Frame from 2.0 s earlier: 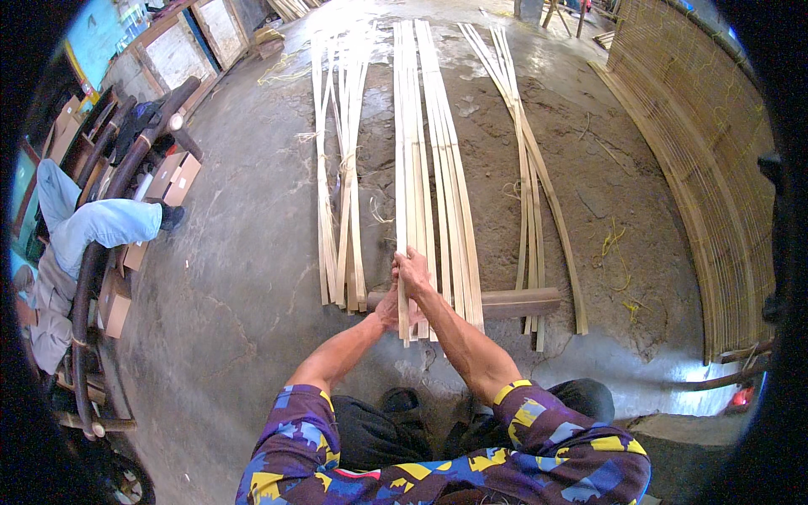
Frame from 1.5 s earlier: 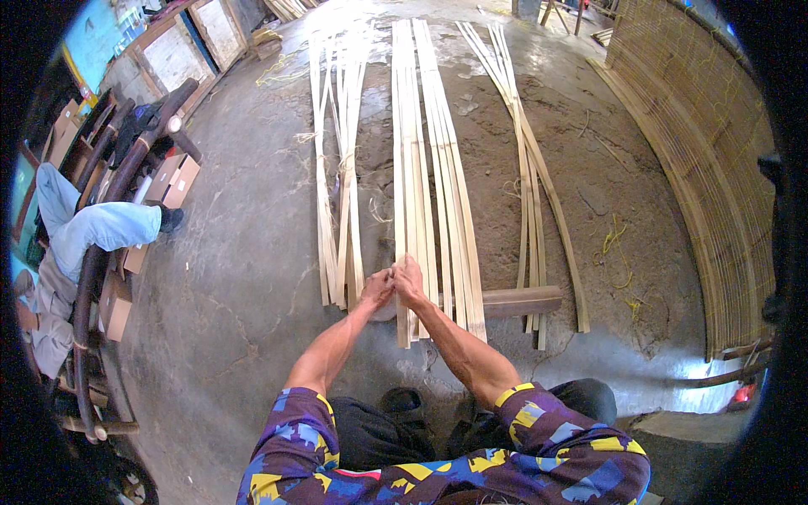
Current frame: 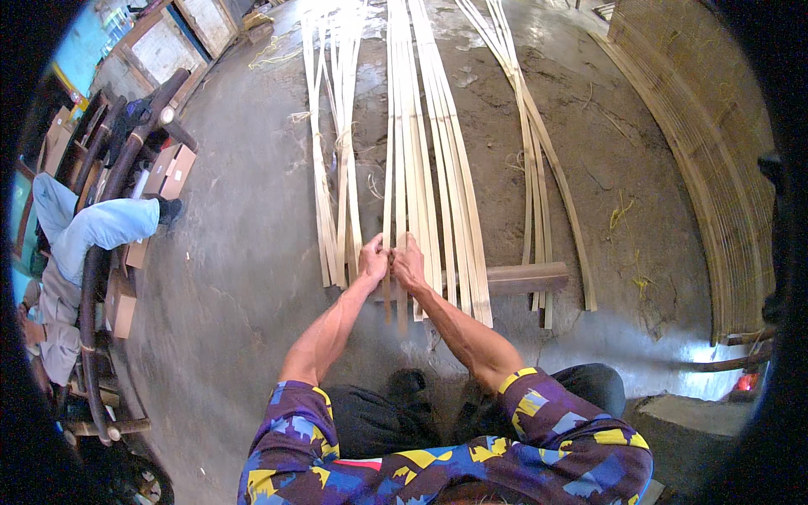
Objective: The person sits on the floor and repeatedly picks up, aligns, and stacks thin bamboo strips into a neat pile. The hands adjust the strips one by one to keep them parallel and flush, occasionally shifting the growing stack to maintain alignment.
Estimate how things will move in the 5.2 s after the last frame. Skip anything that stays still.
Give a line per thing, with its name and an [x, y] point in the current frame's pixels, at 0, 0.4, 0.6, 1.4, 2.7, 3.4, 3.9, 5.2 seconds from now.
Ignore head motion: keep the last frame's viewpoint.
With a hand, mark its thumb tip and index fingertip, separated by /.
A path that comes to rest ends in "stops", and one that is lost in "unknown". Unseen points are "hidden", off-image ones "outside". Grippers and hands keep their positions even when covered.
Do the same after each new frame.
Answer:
left hand: [388, 247]/[384, 233] [399, 245]/[398, 237] [402, 245]/[398, 237] [441, 286]/[437, 253] [437, 295]/[439, 262] [453, 302]/[448, 261] [460, 314]/[451, 269] [462, 307]/[456, 266]
right hand: [395, 249]/[404, 236] [402, 247]/[408, 233] [406, 256]/[414, 236] [443, 254]/[453, 243] [433, 239]/[444, 236] [461, 239]/[467, 229] [447, 230]/[452, 215] [456, 237]/[464, 225]

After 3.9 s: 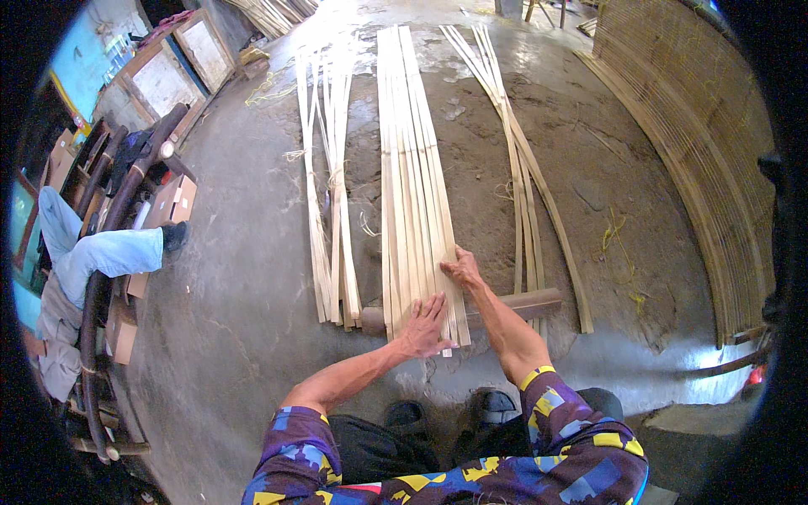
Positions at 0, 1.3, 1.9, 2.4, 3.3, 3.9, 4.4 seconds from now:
left hand: [454, 345]/[444, 302] [456, 338]/[449, 298] [452, 335]/[446, 298] [451, 346]/[446, 299] [454, 336]/[444, 298] [432, 317]/[419, 283] unknown
right hand: [439, 263]/[444, 249] [448, 270]/[456, 257] [451, 274]/[463, 258] [450, 275]/[459, 259] [454, 275]/[465, 254] [449, 282]/[455, 263] [451, 280]/[459, 259]

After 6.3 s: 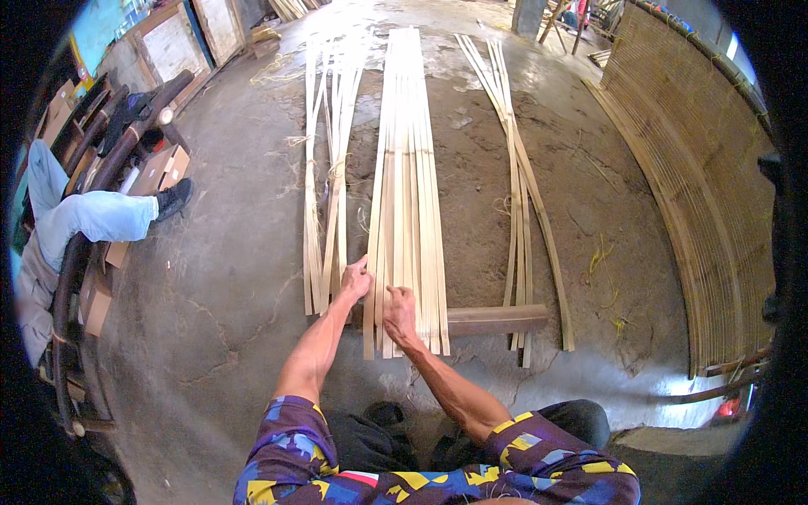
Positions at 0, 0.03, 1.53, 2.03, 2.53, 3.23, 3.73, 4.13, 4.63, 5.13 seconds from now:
left hand: [370, 274]/[367, 255] [370, 276]/[367, 257] [375, 278]/[373, 275] [355, 256]/[368, 264] [359, 257]/[365, 266] [361, 263]/[360, 261] [355, 261]/[356, 265] [355, 269]/[355, 267] [368, 277]/[368, 271] [354, 266]/[360, 263]
right hand: [385, 300]/[389, 284] [389, 301]/[393, 285] [398, 259]/[406, 247] [364, 291]/[371, 279] [367, 291]/[376, 273] [377, 283]/[383, 263] [371, 278]/[380, 258] [364, 289]/[374, 271] [362, 260]/[369, 237] [360, 289]/[365, 274]

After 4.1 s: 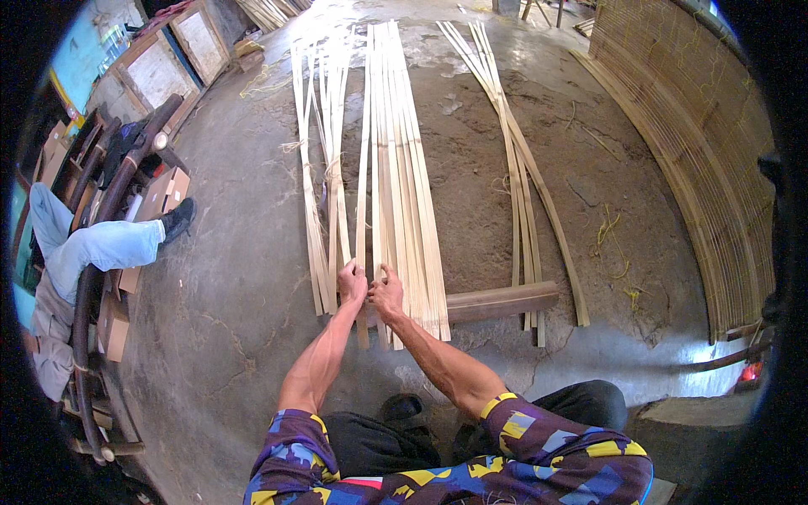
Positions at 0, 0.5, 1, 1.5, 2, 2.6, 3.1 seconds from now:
left hand: [360, 266]/[360, 263] [374, 272]/[374, 266] [359, 263]/[366, 259] [366, 262]/[365, 253] [378, 273]/[375, 264] [376, 277]/[369, 262] [363, 266]/[355, 260]
right hand: [372, 284]/[379, 265] [364, 255]/[369, 232] [367, 284]/[370, 269] [419, 280]/[420, 262] [449, 259]/[455, 248] [410, 242]/[418, 230] [377, 269]/[383, 260]

